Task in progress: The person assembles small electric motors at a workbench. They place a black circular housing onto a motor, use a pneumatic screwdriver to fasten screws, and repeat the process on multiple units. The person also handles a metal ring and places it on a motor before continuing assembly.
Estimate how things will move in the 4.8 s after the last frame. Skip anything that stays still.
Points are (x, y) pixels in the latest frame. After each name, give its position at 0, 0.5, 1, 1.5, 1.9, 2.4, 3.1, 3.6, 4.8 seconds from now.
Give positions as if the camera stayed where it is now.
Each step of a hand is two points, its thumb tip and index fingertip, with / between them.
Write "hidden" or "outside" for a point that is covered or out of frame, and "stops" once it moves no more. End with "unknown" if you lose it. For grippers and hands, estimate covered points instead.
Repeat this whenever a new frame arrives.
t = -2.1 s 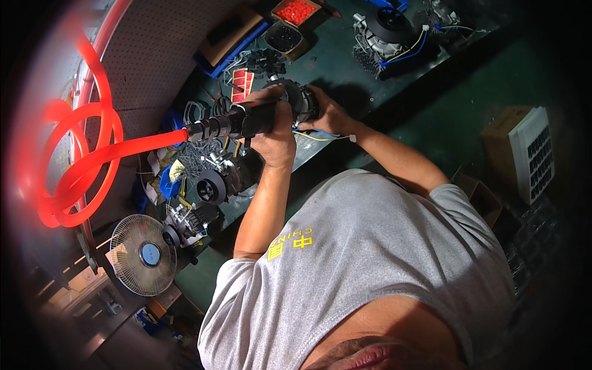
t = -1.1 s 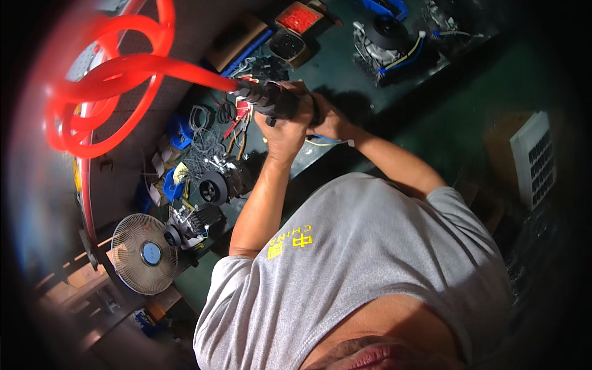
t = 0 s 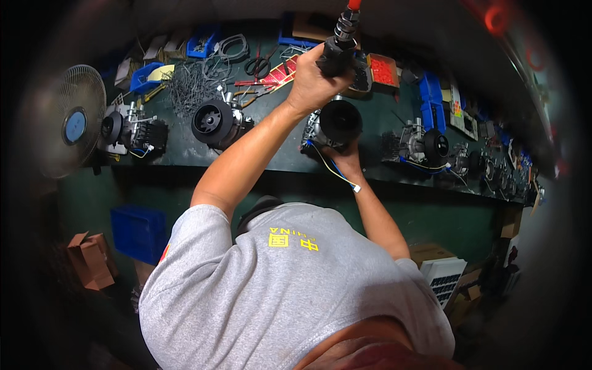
pneumatic screwdriver with red coiled hose: (337, 55) (334, 53) (360, 68) (370, 52) (320, 49) (313, 82) (322, 80) (318, 77) (453, 181)
left hand: (355, 73)/(352, 59) (350, 69)/(347, 54) (364, 88)/(367, 73) (374, 74)/(379, 55) (337, 65)/(337, 48) (330, 89)/(324, 71) (337, 87)/(331, 70) (338, 89)/(332, 72) (458, 189)/(457, 183)
right hand: (323, 149)/(344, 125) (324, 150)/(344, 126) (324, 149)/(346, 126) (335, 150)/(351, 127) (349, 74)/(355, 68) (319, 37)/(325, 21) (324, 34)/(331, 16) (330, 43)/(338, 33) (420, 198)/(415, 186)

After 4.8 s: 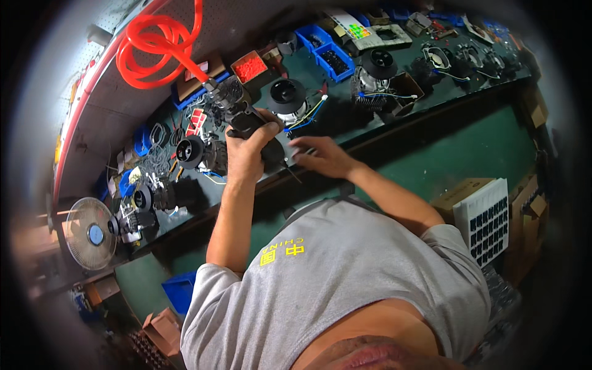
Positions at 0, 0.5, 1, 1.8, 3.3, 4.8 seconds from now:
pneumatic screwdriver with red coiled hose: (250, 127) (231, 128) (273, 85) (331, 65) (371, 45) (387, 46)
assembled motor with black fan: (290, 102) (291, 100) (205, 153) stops
left hand: (274, 126)/(273, 119) (271, 117)/(268, 112) (309, 70)/(304, 61) (401, 39)/(387, 30) (387, 46)/(377, 41) (388, 83)/(377, 64)
right hand: (296, 157)/(291, 149) (291, 95)/(294, 73) (409, 110)/(408, 110) (435, 76)/(433, 74) (466, 125)/(465, 125) (414, 140)/(415, 137)

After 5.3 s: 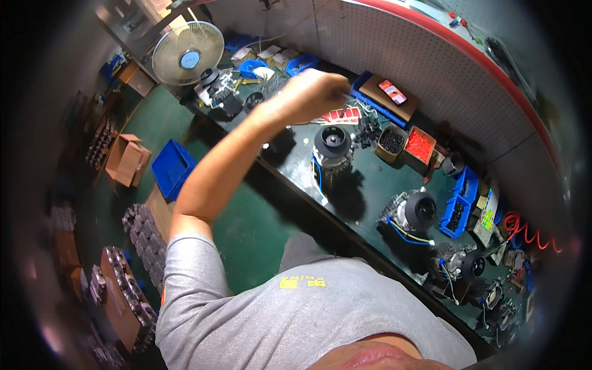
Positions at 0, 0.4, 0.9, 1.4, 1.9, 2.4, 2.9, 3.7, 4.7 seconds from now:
grey metal gasket ring: hidden (318, 84) (318, 84) (322, 89) (322, 89) (322, 89) (320, 87) (321, 76) (443, 332)
grey metal gasket ring: hidden hidden hidden hidden hidden hidden (320, 87) (321, 76) (447, 341)
grey metal gasket ring: hidden hidden hidden hidden hidden hidden (320, 87) (320, 75) (442, 333)
left hand: (344, 102)/(347, 91) (289, 77)/(299, 68) (301, 85)/(302, 82) (315, 83)/(312, 78) (312, 81)/(310, 80) (313, 82)/(309, 81) (312, 78)/(309, 78) (312, 68)/(308, 68) (456, 324)/(455, 321)
right hand: (400, 289)/(403, 288) (379, 298)/(383, 299) (350, 296)/(354, 299) (339, 297)/(342, 300) (334, 295)/(337, 298) (328, 296)/(332, 299) (326, 297)/(328, 299) (309, 299)/(313, 300) (436, 353)/(438, 348)

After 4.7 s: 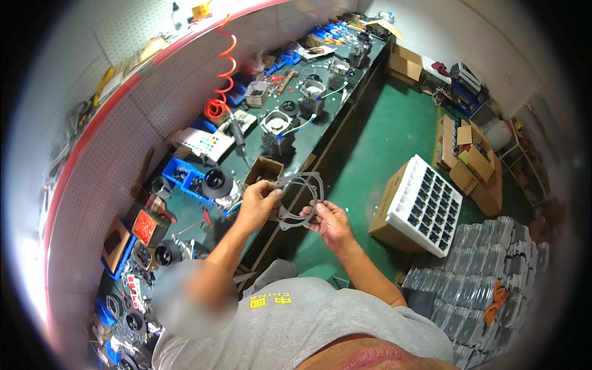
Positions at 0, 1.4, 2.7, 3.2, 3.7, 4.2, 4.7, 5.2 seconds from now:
grey metal gasket ring: (296, 201) (310, 98) (313, 98) (273, 129) (274, 136) (276, 134) (270, 135) (264, 136)
grey metal gasket ring: (299, 199) (311, 98) (328, 84) (316, 98) (315, 90) stops
grey metal gasket ring: (303, 195) (334, 98) (334, 98) hidden hidden hidden hidden hidden
left hand: (280, 192)/(279, 193) (303, 98)/(301, 101) (313, 102)/(311, 104) (281, 136)/(280, 140) (272, 144)/(271, 147) (275, 142)/(273, 148) (249, 167)/(244, 172) (246, 133)/(245, 135)
right hand: (320, 205)/(312, 204) (342, 116)/(341, 120) (339, 82)/(334, 83) (326, 91)/(324, 89) (312, 108)/(309, 106) (295, 129)/(292, 126) (296, 125)/(293, 122) (275, 112)/(271, 116)

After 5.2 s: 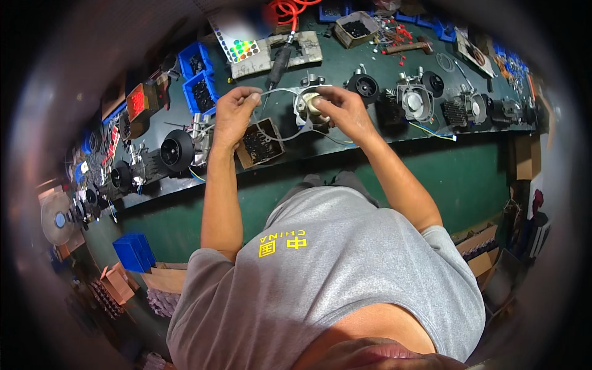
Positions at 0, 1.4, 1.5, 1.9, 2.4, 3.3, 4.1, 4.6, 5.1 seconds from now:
grey metal gasket ring: (280, 114) (313, 105) stops
black circular fan housing: (362, 88) (362, 88) (362, 88) (362, 88) (362, 88) (362, 88) (365, 87) (340, 82) (299, 96)
left hand: (257, 97)/(260, 95) (295, 118)/(295, 120) (297, 118)/(296, 121) (300, 124)/(292, 123) (299, 129)/(293, 120) (299, 127)/(293, 121) (291, 118)/(287, 112) (333, 85)/(313, 72) (285, 96)/(288, 89)
right hand: (317, 101)/(316, 93) (332, 126)/(338, 119) (332, 126)/(337, 120) (332, 125)/(337, 121) (334, 125)/(337, 120) (332, 125)/(337, 119) (369, 88)/(369, 92) (347, 95)/(349, 92) (340, 118)/(340, 111)

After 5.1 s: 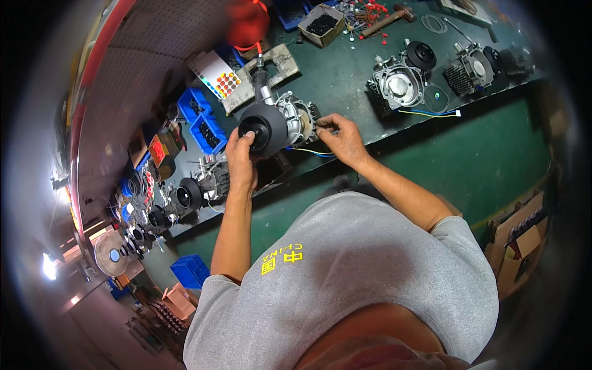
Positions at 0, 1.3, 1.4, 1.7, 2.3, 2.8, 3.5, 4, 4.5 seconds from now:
black circular fan housing: (265, 127) (283, 121) (283, 121) (283, 123) (293, 118) (300, 114) (303, 111) (302, 118) (298, 120)
left hand: (250, 133)/(255, 123) (271, 120)/(274, 119) (271, 119)/(275, 120) (269, 119)/(273, 119) (290, 148)/(283, 140) (277, 133)/(275, 124) (283, 126)/(282, 118) (279, 120)/(279, 111) (274, 123)/(273, 113)
right hand: (319, 130)/(319, 122) (316, 139)/(318, 127) (315, 139)/(318, 128) (316, 137)/(318, 129) (321, 134)/(326, 128) (327, 111)/(328, 107) (323, 103)/(324, 105) (309, 99)/(307, 94) (312, 104)/(311, 95)

